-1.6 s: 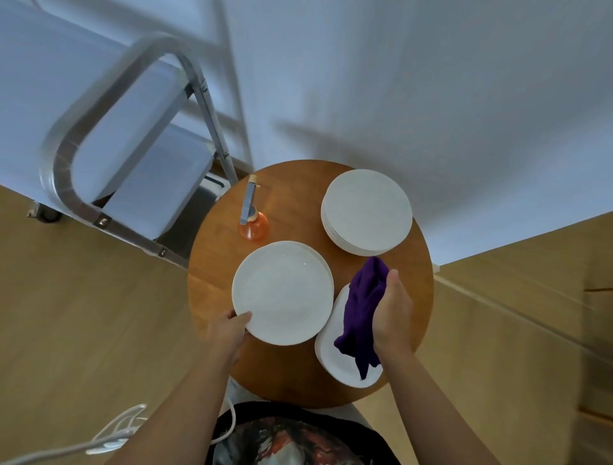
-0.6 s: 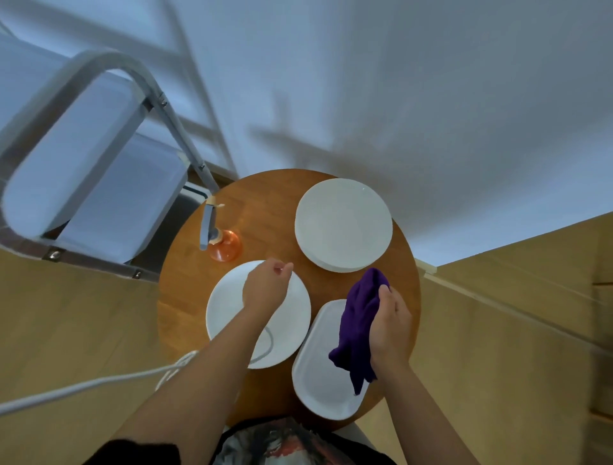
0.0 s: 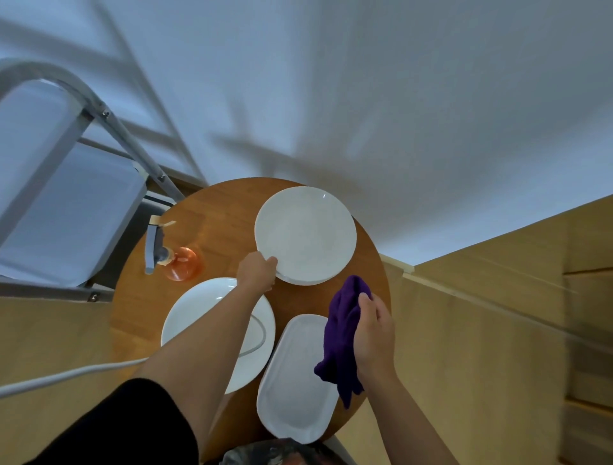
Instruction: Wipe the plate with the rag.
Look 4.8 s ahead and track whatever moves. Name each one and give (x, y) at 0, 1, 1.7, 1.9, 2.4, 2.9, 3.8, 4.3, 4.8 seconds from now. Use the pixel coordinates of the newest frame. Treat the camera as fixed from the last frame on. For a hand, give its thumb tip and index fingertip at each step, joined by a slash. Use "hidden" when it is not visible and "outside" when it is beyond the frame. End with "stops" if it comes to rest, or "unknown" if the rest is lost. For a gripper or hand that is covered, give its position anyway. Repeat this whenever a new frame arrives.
purple rag: (341, 337) (254, 335) (48, 334) outside (162, 373) outside outside (257, 341) outside
round white plate: (306, 234) (233, 269) (151, 346) (114, 342) (54, 371) (33, 360) (71, 319) outside outside
left hand: (270, 257)/(268, 262) (177, 281)/(181, 266) outside/(78, 289) outside/(47, 290) outside outside outside/(24, 259) outside outside
right hand: (362, 295)/(349, 295) (243, 305)/(304, 258) outside/(53, 208) outside (151, 352)/(170, 274) outside outside/(40, 384) (311, 330)/(298, 292) outside

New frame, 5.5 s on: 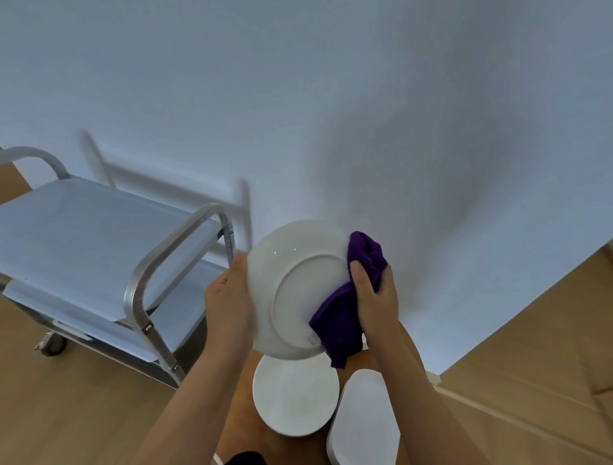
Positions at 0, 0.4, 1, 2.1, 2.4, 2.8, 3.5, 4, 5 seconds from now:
purple rag: (347, 305) (371, 307) (337, 325) (305, 339) (329, 345) (349, 376) (379, 393) (390, 404) (387, 365)
round white plate: (306, 290) (320, 284) (293, 283) (286, 282) (298, 295) (310, 312) (293, 381) (296, 386) (297, 395)
round white plate: (373, 310) (373, 310) (373, 310) (373, 310) (373, 310) (373, 310) (373, 310) (373, 310) (386, 235)
left hand: (237, 250)/(250, 287) (267, 251)/(295, 271) (255, 242)/(270, 242) (280, 252)/(286, 261) (332, 310)/(331, 306) (311, 318)/(300, 289) (261, 401)/(258, 400) (270, 404)/(268, 403) (335, 321)/(327, 332)
right hand: (350, 260)/(367, 248) (361, 276)/(372, 263) (345, 280)/(341, 280) (309, 306)/(303, 297) (339, 279)/(321, 286) (348, 324)/(347, 325) (373, 347)/(378, 349) (380, 362)/(390, 363) (380, 332)/(384, 331)

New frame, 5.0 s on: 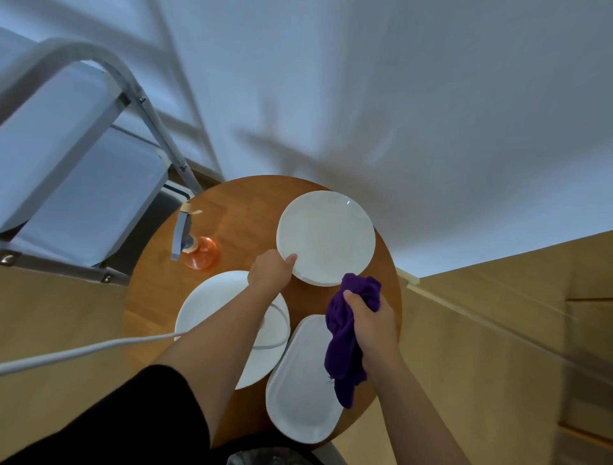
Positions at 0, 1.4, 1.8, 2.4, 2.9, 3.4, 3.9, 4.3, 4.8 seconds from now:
purple rag: (345, 336) (266, 306) outside (152, 297) outside (120, 342) outside outside hidden
round white plate: (326, 237) outside hidden outside outside outside hidden hidden hidden
left hand: (293, 251)/(282, 263) (144, 321)/(137, 330) outside/(14, 290) outside outside outside outside outside outside
right hand: (344, 289)/(351, 286) (252, 294)/(299, 240) outside (153, 347)/(181, 273) outside (153, 384)/(105, 323) outside (183, 360)/(221, 327) unknown

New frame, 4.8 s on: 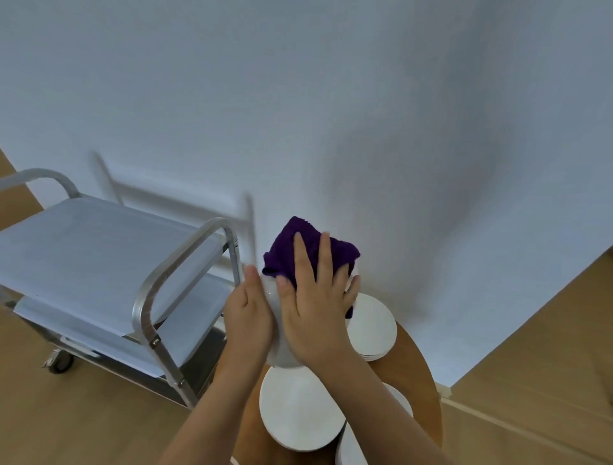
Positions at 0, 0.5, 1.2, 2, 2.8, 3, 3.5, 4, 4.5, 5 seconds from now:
purple rag: (305, 254) (328, 275) (378, 298) (325, 251) (319, 321) (339, 315) (355, 339) (378, 338) (329, 263) (311, 335)
round white plate: (285, 312) (300, 289) (303, 289) (299, 237) (294, 260) (316, 260) (324, 276) (299, 288) (319, 299) (302, 319)
left hand: (246, 263)/(277, 295) (239, 262)/(260, 293) (230, 239)/(287, 255) (309, 251)/(332, 260) (306, 264)/(310, 267) (332, 289)/(327, 305) (341, 343)/(330, 286) (250, 263)/(269, 265) (284, 270)/(302, 268) (256, 295)/(288, 293)
right hand: (285, 271)/(300, 229) (331, 232)/(330, 213) (363, 261)/(360, 251) (320, 257)/(323, 239) (329, 262)/(322, 253) (348, 255)/(329, 259) (357, 263)/(344, 267) (376, 268)/(370, 284) (322, 258)/(336, 236) (307, 348)/(302, 326)

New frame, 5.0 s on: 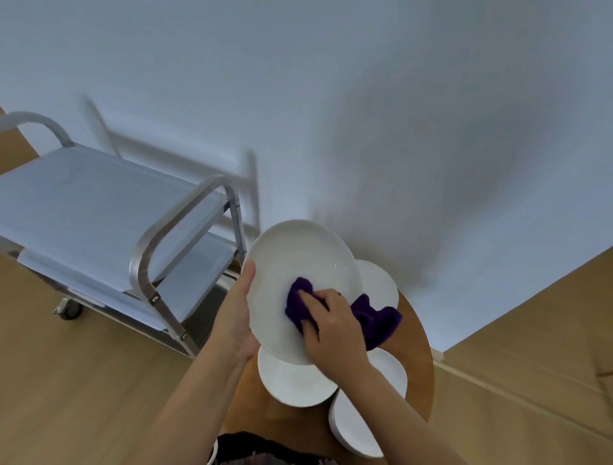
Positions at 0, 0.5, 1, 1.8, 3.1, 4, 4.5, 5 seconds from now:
purple rag: (311, 304) (340, 351) (348, 352) (338, 342) (390, 315) (387, 286) (343, 259) (320, 213)
round white plate: (303, 290) (295, 357) (300, 351) (297, 361) (303, 360) stops
round white plate: (376, 286) (376, 286) (376, 286) (376, 286) (383, 261) (389, 240) (355, 220) (296, 244)
left hand: (253, 261)/(288, 260) (265, 323)/(279, 324) (268, 336)/(279, 337) (272, 370)/(253, 379) (341, 303)/(330, 309) (334, 289)/(332, 280) (285, 249)/(309, 245) (264, 250)/(292, 241)
right hand: (306, 317)/(302, 295) (338, 326)/(348, 315) (350, 331)/(355, 326) (341, 323)/(344, 315) (384, 312)/(393, 306) (380, 285)/(393, 273) (324, 263)/(363, 230) (299, 222)/(329, 192)

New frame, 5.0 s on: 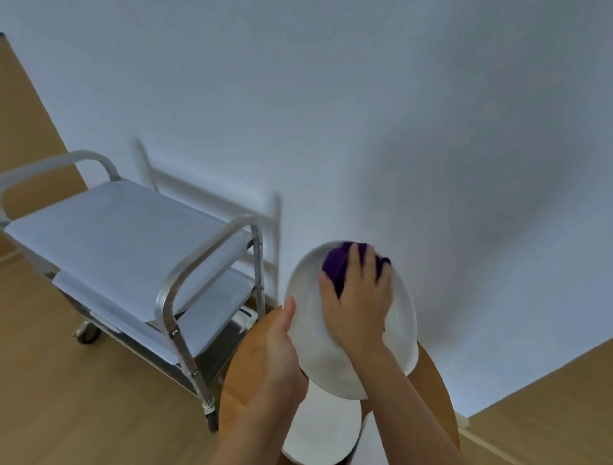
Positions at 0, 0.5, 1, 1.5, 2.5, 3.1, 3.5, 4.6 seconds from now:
purple rag: (345, 264) (276, 302) (347, 303) (325, 262) (296, 308) (452, 289) (398, 360) (408, 293)
round white plate: (350, 319) (318, 289) (327, 302) (376, 319) (342, 286) (375, 284) (352, 278) (359, 284)
left hand: (291, 298)/(318, 290) (251, 265)/(290, 274) (268, 267)/(305, 267) (305, 270)/(333, 265) (280, 250)/(321, 262) (310, 239)/(303, 236) (274, 236)/(297, 249) (306, 239)/(323, 272)
right hand: (325, 271)/(355, 243) (262, 325)/(268, 288) (333, 321)/(340, 293) (318, 266)/(326, 238) (275, 329)/(288, 287) (389, 298)/(408, 256) (398, 297)/(395, 300) (420, 242)/(407, 239)

